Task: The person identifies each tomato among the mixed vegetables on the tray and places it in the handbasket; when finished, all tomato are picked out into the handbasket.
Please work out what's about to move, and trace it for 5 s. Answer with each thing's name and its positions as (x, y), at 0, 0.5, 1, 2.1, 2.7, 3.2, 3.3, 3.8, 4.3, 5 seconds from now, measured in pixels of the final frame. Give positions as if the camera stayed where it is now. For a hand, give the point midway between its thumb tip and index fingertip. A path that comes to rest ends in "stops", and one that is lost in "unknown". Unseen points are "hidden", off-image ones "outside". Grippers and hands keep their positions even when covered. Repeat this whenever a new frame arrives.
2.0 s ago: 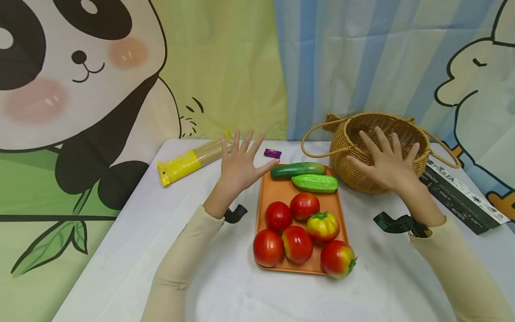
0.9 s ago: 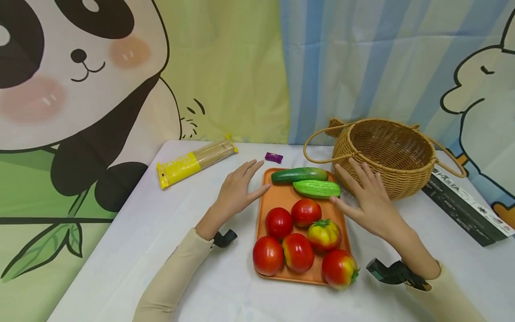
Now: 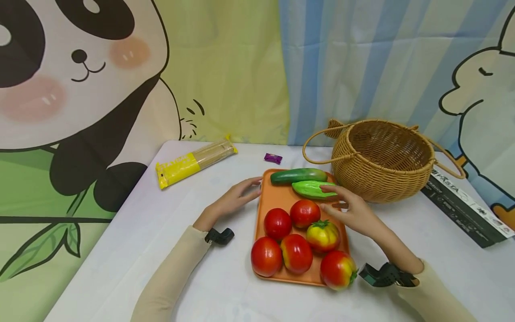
red tomato with yellow patch: (305, 214) (305, 214) (303, 212) (304, 210) (306, 207) (313, 201) (314, 199) (325, 190) (339, 178) (358, 167)
left hand: (259, 186) (261, 197) stops
right hand: (320, 198) (313, 204) (308, 207) (310, 207) (312, 204) (319, 197) (321, 196) (332, 188) (347, 176) (370, 165)

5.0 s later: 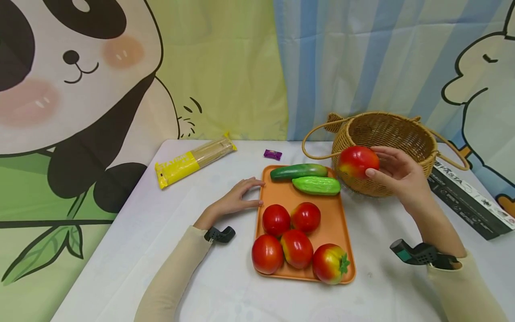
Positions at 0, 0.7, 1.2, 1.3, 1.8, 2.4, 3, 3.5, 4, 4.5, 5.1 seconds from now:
red tomato with yellow patch: (358, 163) (375, 151) (386, 145) (385, 146) (386, 138) (381, 142) (374, 150) (378, 152) stops
right hand: (370, 160) (389, 150) (400, 145) (400, 145) (397, 136) (389, 139) (377, 148) (374, 152) (376, 151) (378, 147) (378, 146)

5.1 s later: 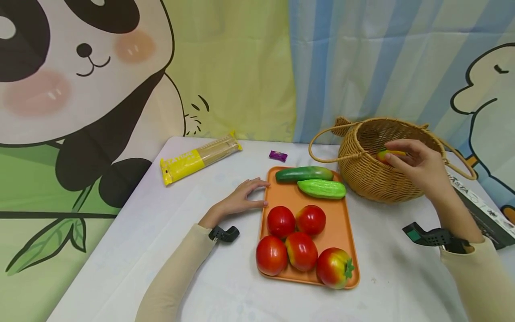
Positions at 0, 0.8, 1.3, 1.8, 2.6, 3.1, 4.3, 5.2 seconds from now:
red tomato with ribbed yellow top: (311, 220) (311, 220) (311, 220) (311, 220) (311, 220) (314, 223) (323, 209) (340, 193)
right hand: (386, 151) (375, 158) (354, 173) (338, 187) (316, 219) (314, 226) (323, 212) (344, 194)

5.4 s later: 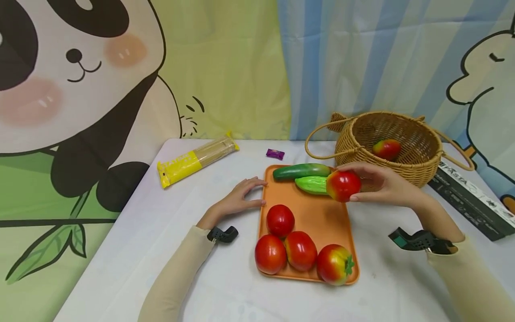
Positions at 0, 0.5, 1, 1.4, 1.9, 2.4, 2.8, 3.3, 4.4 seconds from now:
red tomato with ribbed yellow top: (344, 185) (363, 172) (374, 154) (377, 141) (376, 136) (374, 138) (371, 143) (368, 148) hidden
right hand: (346, 186) (367, 172) (380, 153) (384, 138) (381, 130) (375, 132) (368, 140) (366, 145) (370, 147)

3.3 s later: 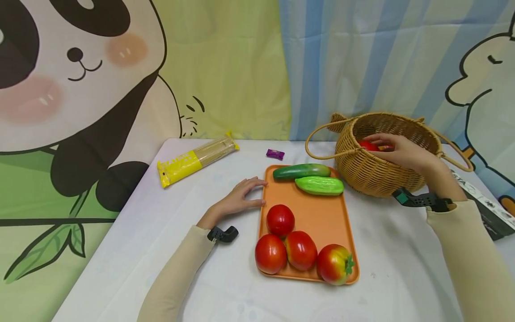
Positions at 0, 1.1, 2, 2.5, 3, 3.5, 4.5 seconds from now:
right hand: (366, 146) (370, 147) (381, 149) (369, 173) (361, 187) (346, 213) (338, 250)

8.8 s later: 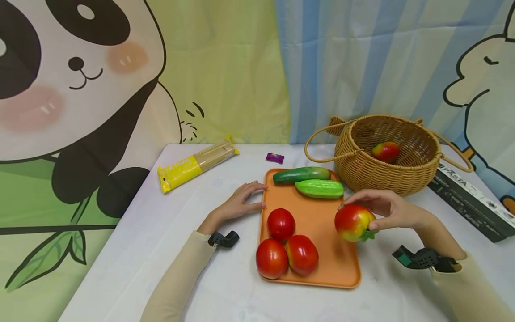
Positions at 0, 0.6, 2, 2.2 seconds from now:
red-yellow tomato with green stem: (355, 223) (362, 197) (378, 138) (380, 137)
right hand: (356, 216) (365, 189) (387, 127) (389, 126)

